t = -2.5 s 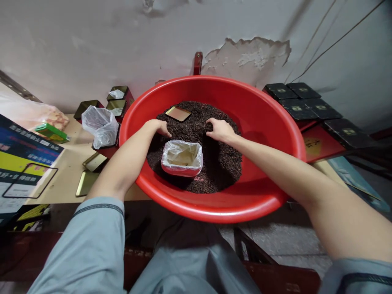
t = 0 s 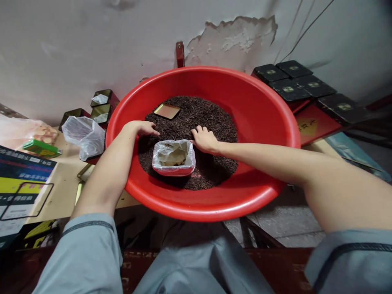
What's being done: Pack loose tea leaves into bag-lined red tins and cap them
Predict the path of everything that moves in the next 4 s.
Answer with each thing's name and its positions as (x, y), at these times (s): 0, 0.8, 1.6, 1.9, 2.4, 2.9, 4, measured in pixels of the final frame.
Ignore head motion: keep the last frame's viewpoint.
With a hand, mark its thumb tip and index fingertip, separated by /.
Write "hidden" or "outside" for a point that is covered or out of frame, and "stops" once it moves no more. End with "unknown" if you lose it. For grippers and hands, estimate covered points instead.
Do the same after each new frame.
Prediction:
right hand: (189, 140)/(192, 134) (172, 136)/(165, 131) (187, 125)/(184, 124) (171, 150)/(164, 147) (190, 142)/(183, 135) (179, 130)/(173, 130) (200, 135)/(193, 134)

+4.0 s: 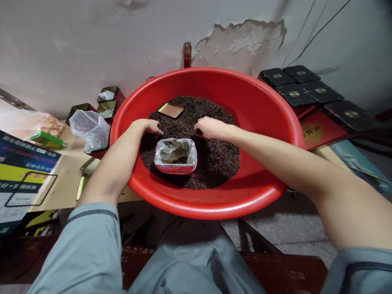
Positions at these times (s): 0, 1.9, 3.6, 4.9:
left hand: (163, 135)/(160, 126) (172, 138)/(162, 123) (177, 139)/(168, 124) (171, 133)/(170, 119)
right hand: (203, 135)/(196, 133) (183, 138)/(176, 126) (185, 138)/(182, 135) (196, 155)/(190, 149)

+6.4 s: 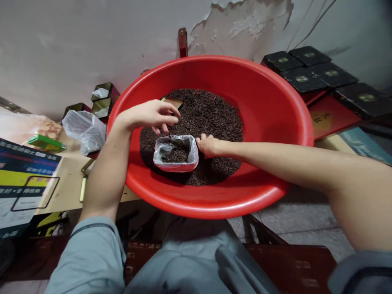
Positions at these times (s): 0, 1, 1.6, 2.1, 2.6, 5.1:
red tin lined with a plastic bag: (176, 154) (176, 154) (176, 154) (176, 154) (176, 154) (187, 161)
left hand: (176, 125)/(179, 121) (171, 137)/(177, 132) (178, 143)/(187, 135) (177, 140)/(184, 130) (176, 144)/(179, 142) (172, 174)/(179, 136)
right hand: (207, 157)/(199, 143) (184, 133)/(177, 126) (200, 152)/(197, 140) (193, 123)/(188, 121) (191, 130)/(185, 121) unknown

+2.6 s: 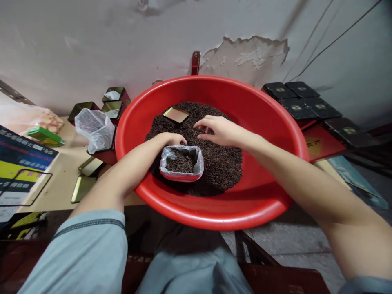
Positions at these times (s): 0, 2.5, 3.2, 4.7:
red tin lined with a plastic bag: (181, 163) (191, 170) (189, 148) (190, 159)
left hand: (180, 152)/(182, 150) (176, 181)/(185, 145) (170, 162)/(176, 130) (179, 164)/(182, 139)

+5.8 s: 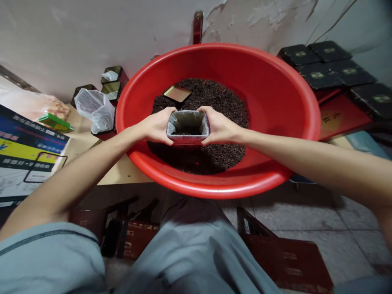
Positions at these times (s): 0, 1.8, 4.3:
left hand: (174, 146)/(180, 117) (166, 126)/(161, 118) (165, 121)/(165, 116)
right hand: (200, 146)/(193, 116) (206, 155)/(205, 139) (220, 156)/(210, 149)

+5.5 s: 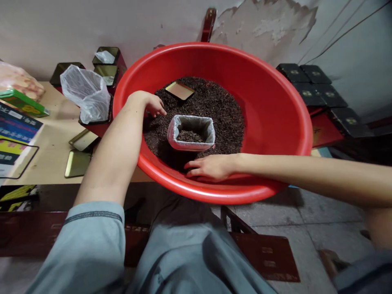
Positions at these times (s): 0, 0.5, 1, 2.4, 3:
right hand: (199, 178)/(188, 178) (224, 174)/(214, 177) unknown

